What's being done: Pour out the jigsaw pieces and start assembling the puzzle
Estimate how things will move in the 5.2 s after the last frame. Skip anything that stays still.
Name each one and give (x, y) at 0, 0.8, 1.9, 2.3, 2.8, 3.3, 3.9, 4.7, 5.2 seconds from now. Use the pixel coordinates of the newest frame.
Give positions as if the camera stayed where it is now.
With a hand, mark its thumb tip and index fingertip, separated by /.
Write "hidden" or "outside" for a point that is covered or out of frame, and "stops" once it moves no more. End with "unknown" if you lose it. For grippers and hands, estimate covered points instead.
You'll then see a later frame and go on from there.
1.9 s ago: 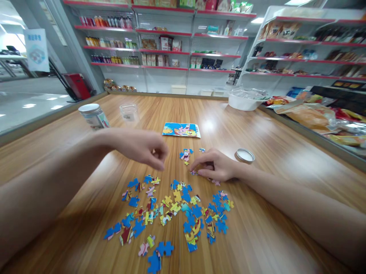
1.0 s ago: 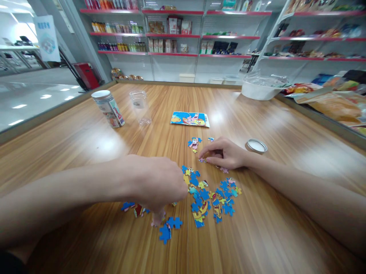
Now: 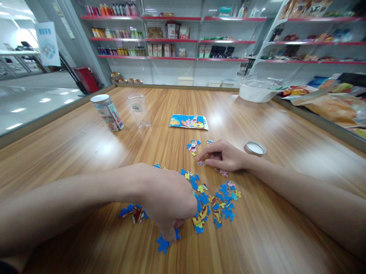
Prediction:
blue jigsaw piece: (177, 231) (194, 144) (200, 140) (200, 142) (200, 140) (201, 140) (199, 146) (199, 148) (199, 149)
left hand: (168, 233)/(165, 227) (192, 142)/(186, 145) (193, 143)/(199, 138) (192, 143)/(203, 140) (192, 144)/(201, 144) (191, 145)/(201, 145) (185, 146)/(197, 150) stops
right hand: (204, 163)/(198, 162) (198, 146)/(196, 142) (201, 139)/(203, 140) (201, 141)/(197, 140) (201, 141)/(197, 138) (202, 138)/(199, 137) (199, 144)/(197, 144) (203, 148)/(197, 146) (203, 149)/(198, 148)

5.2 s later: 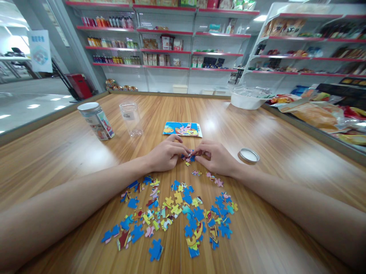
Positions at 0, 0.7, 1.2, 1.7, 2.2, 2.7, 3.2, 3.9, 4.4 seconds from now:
right hand: (198, 157)/(192, 156) (198, 161)/(197, 161) (195, 164)/(188, 162) (195, 162)/(190, 162) (194, 163)/(189, 160) (199, 161)/(199, 159) (198, 162)/(198, 159) (197, 160)/(197, 156) (192, 159)/(196, 156)

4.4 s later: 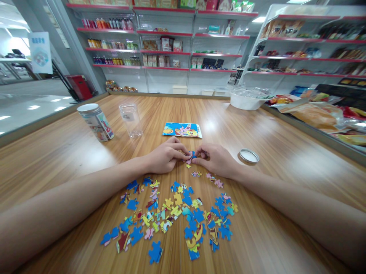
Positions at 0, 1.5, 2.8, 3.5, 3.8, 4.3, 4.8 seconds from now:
right hand: (191, 160)/(196, 157) (203, 159)/(194, 161) (202, 158)/(195, 152) (201, 158)/(194, 152) (201, 157)/(198, 151) (204, 156)/(202, 156) (200, 158)/(202, 160)

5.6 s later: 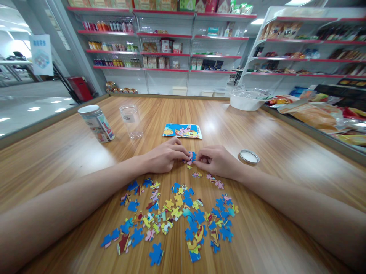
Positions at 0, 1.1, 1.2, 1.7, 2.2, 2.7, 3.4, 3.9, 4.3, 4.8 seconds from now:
left hand: (174, 158)/(192, 162) (178, 160)/(195, 164) (177, 160)/(194, 163) (177, 160)/(193, 162) (177, 159)/(193, 163) (175, 159)/(193, 163) (177, 159)/(194, 162) (176, 158)/(193, 162) (177, 159)/(195, 162) (173, 155)/(189, 152)
right hand: (195, 161)/(200, 164) (197, 158)/(198, 163) (197, 161)/(199, 165) (197, 164)/(193, 162) (198, 163)/(198, 160) (192, 161)/(195, 158) (200, 163)/(196, 161) (198, 163)/(197, 159) (197, 159)/(193, 157) (195, 154)/(195, 154)

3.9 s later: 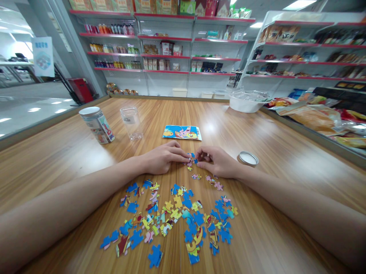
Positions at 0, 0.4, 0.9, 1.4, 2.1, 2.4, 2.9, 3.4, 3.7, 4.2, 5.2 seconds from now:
blue jigsaw piece: (196, 161) (195, 159) (193, 156) (188, 151) (183, 152) (184, 152) (182, 152) (185, 158) (184, 160) (185, 156) (189, 153)
left hand: (175, 160)/(193, 164) (176, 160)/(194, 163) (173, 157)/(189, 153) (187, 153)/(189, 149) (183, 149)/(185, 148) (183, 150)/(184, 151) (182, 149)/(186, 148) (185, 159)/(186, 159) (184, 159)/(185, 159) (183, 153)/(185, 150) (187, 151)/(190, 150)
right hand: (198, 165)/(196, 161) (196, 161)/(193, 159) (195, 156)/(195, 156) (193, 153)/(191, 152) (198, 154)/(191, 155) (198, 155)/(191, 155) (198, 155)/(191, 155) (197, 155)/(191, 157) (197, 156)/(191, 157) (196, 157)/(188, 157) (194, 154)/(194, 157)

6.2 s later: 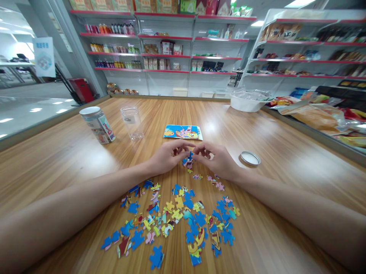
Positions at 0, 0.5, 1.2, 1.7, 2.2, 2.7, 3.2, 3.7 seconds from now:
left hand: (189, 152)/(195, 147) (181, 155)/(189, 158) (175, 158)/(191, 165) stops

